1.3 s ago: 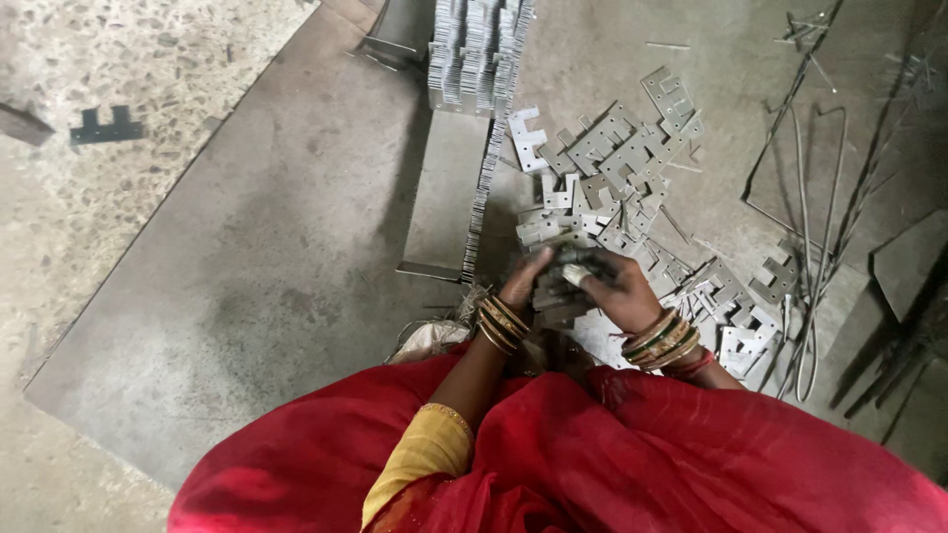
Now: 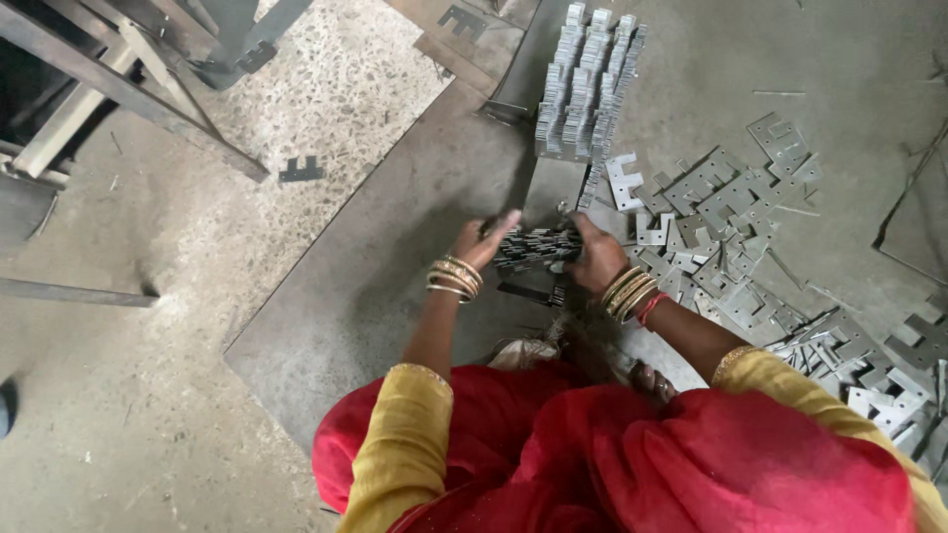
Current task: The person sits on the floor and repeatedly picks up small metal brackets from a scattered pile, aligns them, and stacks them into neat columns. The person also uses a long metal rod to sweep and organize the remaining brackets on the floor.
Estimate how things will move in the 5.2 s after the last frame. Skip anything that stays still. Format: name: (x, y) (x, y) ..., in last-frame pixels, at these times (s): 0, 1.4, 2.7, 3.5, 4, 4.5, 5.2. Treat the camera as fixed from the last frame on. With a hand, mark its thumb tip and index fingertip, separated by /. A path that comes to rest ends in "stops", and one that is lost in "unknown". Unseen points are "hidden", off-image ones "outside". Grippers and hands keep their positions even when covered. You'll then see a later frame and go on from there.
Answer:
stack of E-shaped metal brackets: (536, 247) (559, 155) (551, 176) stops
bundle of E-shaped metal brackets: hidden hidden (707, 304) (719, 315) (732, 339) (722, 354) (719, 335)
E-shaped metal bracket: (918, 333) (918, 333) (893, 325) (713, 324) hidden hidden hidden
E-shaped metal bracket: hidden hidden (864, 424) (864, 424) (864, 424) (858, 397) (858, 386)
left hand: (516, 216)/(504, 245) (550, 229)/(507, 206) (732, 304)/(730, 299) (719, 288)/(738, 299) (740, 296)/(755, 312) (744, 316)/(730, 318) (707, 286)/(751, 315)
right hand: (558, 266)/(563, 212) (549, 184)/(564, 127) (915, 334)/(933, 320) (850, 348)/(861, 340) (856, 421)/(899, 421) (847, 395)/(864, 390) (878, 390)/(884, 380)

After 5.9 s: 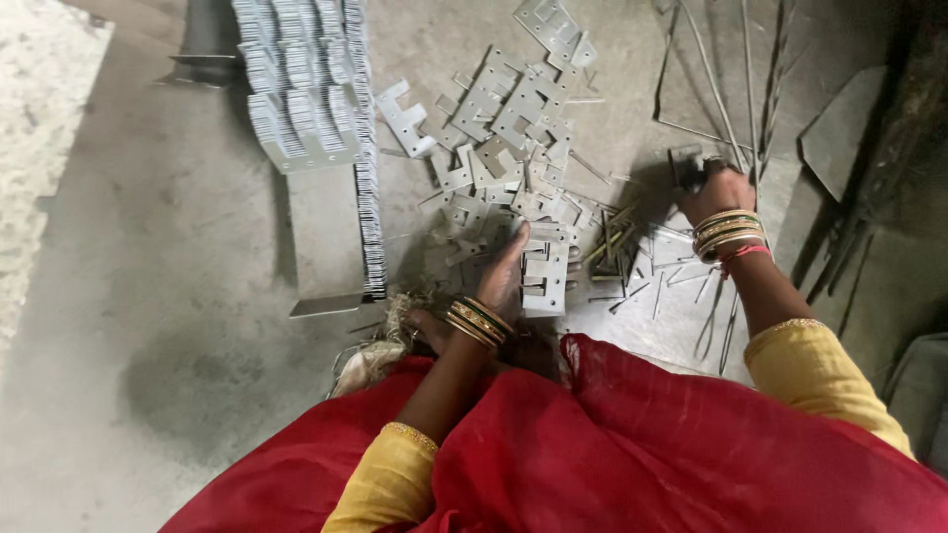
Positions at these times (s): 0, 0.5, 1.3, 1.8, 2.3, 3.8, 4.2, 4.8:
bundle of E-shaped metal brackets: (544, 269) (484, 246) (465, 260) (483, 257) (474, 250) (462, 258) stops
E-shaped metal bracket: (686, 167) (574, 206) hidden hidden hidden hidden hidden hidden
left hand: (520, 224)/(563, 233) (443, 209)/(464, 202) (413, 220)/(473, 217) (451, 218)/(467, 201) (427, 216)/(453, 206) (415, 220)/(478, 222) (438, 220)/(476, 221) (441, 219)/(469, 219)
right hand: (678, 194)/(705, 180) (581, 223)/(576, 193) (569, 266)/(583, 212) (571, 261)/(549, 243) (555, 277)/(552, 255) (559, 152)/(599, 146) (576, 160)/(602, 151) (556, 199)/(564, 161)

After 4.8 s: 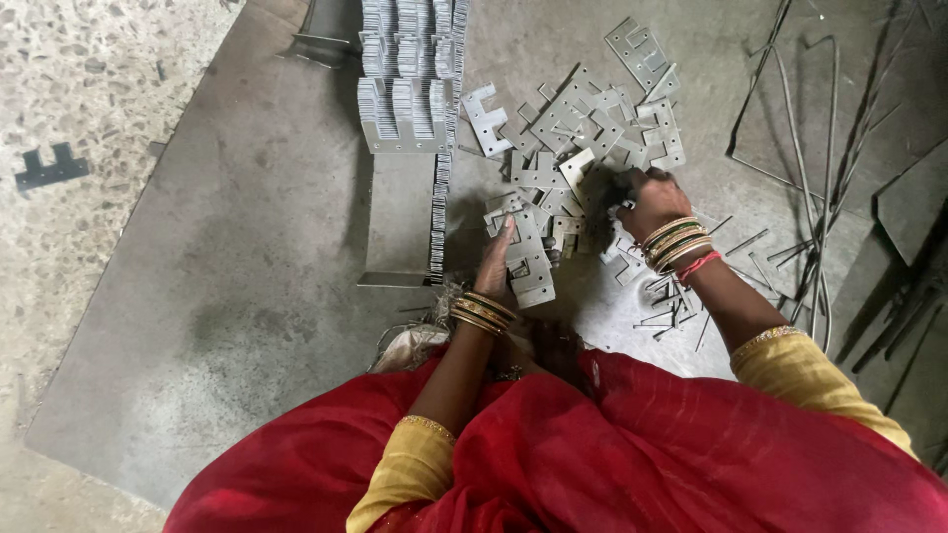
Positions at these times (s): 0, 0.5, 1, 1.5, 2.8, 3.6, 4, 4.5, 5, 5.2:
E-shaped metal bracket: hidden hidden hidden hidden hidden (657, 207) (648, 226) (542, 260) hidden hidden
left hand: (506, 217)/(531, 222) (503, 217)/(538, 228) (493, 219)/(503, 214) (505, 215)/(526, 216) (512, 223)/(529, 224) (506, 219)/(532, 224) (511, 215)/(532, 222) (512, 229)/(533, 216) (509, 227)/(518, 211) (518, 226)/(528, 223)
right hand: (619, 215)/(632, 179) (618, 211)/(636, 174) (598, 243)/(597, 217) (605, 239)/(611, 223) (599, 217)/(601, 210) (645, 230)/(695, 197) (648, 227)/(668, 204) (606, 262)/(628, 221) (609, 265)/(631, 223) (616, 254)/(630, 233)

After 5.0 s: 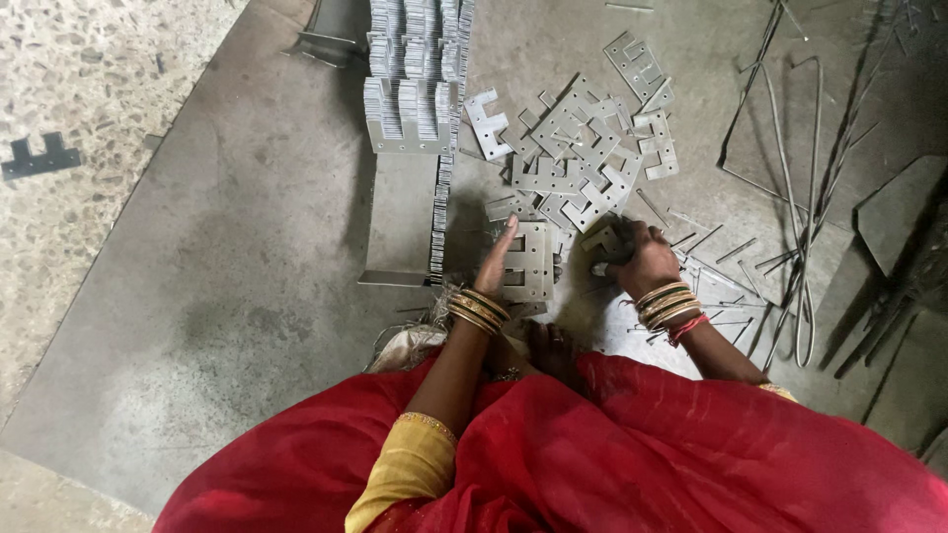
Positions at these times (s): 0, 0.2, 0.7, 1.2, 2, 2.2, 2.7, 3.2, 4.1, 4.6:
bundle of E-shaped metal brackets: (526, 262) (532, 262) (529, 266) (525, 266) (529, 260) (524, 258) (511, 248) (508, 248) stops
E-shaped metal bracket: hidden hidden hidden hidden hidden hidden hidden (555, 198) (570, 207) (572, 229)
left hand: (508, 230)/(516, 214) (518, 229)/(526, 227) (518, 230)/(525, 230) (509, 227)/(520, 228) (499, 221)/(524, 223) (508, 228)/(526, 230) (490, 222)/(500, 219) (491, 222)/(506, 220) (489, 221)/(513, 225) (483, 216)/(505, 217)
right hand: (606, 270)/(628, 229) (614, 259)/(627, 239) (631, 243)/(654, 199) (625, 295)/(629, 281) (600, 235)/(585, 216) (584, 219)/(576, 191) (568, 227)/(569, 196) (571, 242)/(581, 202) (566, 254)/(536, 232) (600, 223)/(583, 195)

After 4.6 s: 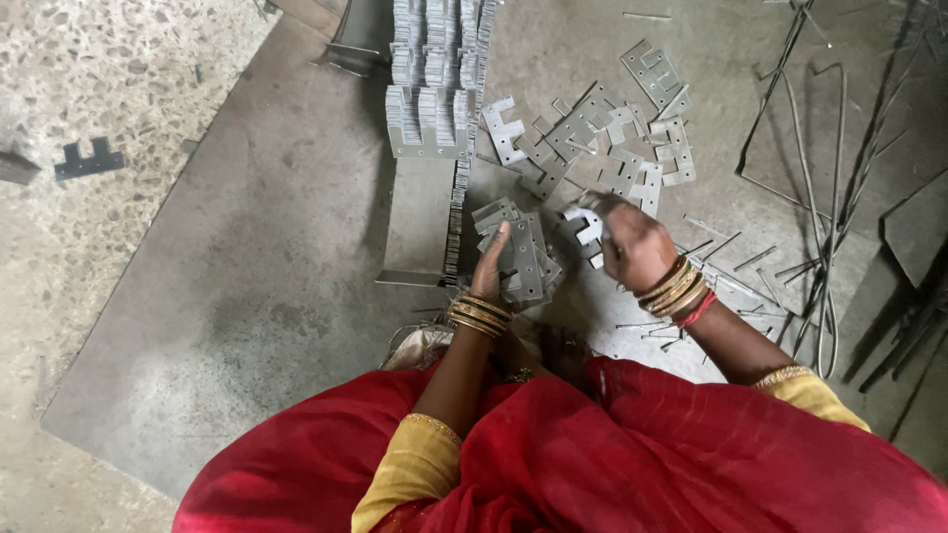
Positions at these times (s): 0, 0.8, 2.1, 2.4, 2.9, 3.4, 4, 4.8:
E-shaped metal bracket: (587, 237) (525, 263) hidden hidden hidden hidden hidden hidden
left hand: (500, 224)/(522, 226) (516, 239)/(533, 238) (504, 225)/(524, 228) (508, 227)/(529, 234) (504, 230)/(523, 227) (506, 229)/(525, 232) (505, 234)/(521, 232) (517, 243)/(528, 242)
right hand: (615, 232)/(598, 204) (591, 243)/(622, 203) (589, 287)/(567, 253) (602, 277)/(582, 260) (577, 256)/(598, 235) (580, 247)/(592, 216) (585, 244)/(580, 199) (598, 211)/(608, 193)

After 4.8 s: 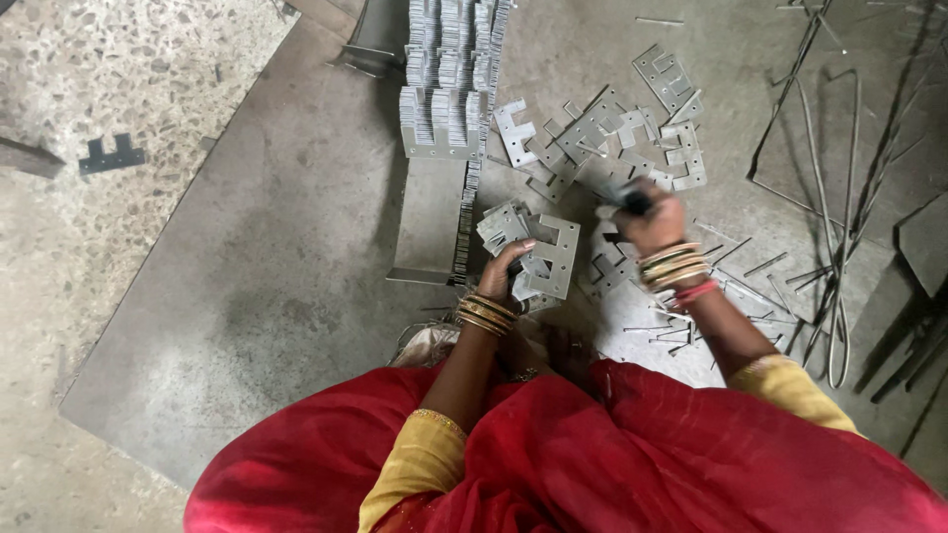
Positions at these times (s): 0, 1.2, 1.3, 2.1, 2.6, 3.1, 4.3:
bundle of E-shaped metal brackets: (530, 252) (526, 251) (526, 250) (527, 252) (519, 249) (525, 249) (494, 228)
E-shaped metal bracket: (650, 199) (650, 199) (650, 199) (650, 199) (626, 218) hidden hidden
left hand: (525, 242)/(536, 242) (531, 237)/(544, 234) (532, 239)/(545, 235) (510, 228)/(536, 236) (530, 241)/(538, 239) (528, 239)/(536, 234) (491, 264)/(485, 205)
right hand: (607, 211)/(617, 194) (628, 275)/(602, 246) (631, 279)/(601, 253) (634, 230)/(624, 201) (638, 229)/(637, 194) (631, 225)/(635, 198) (499, 253)/(495, 187)

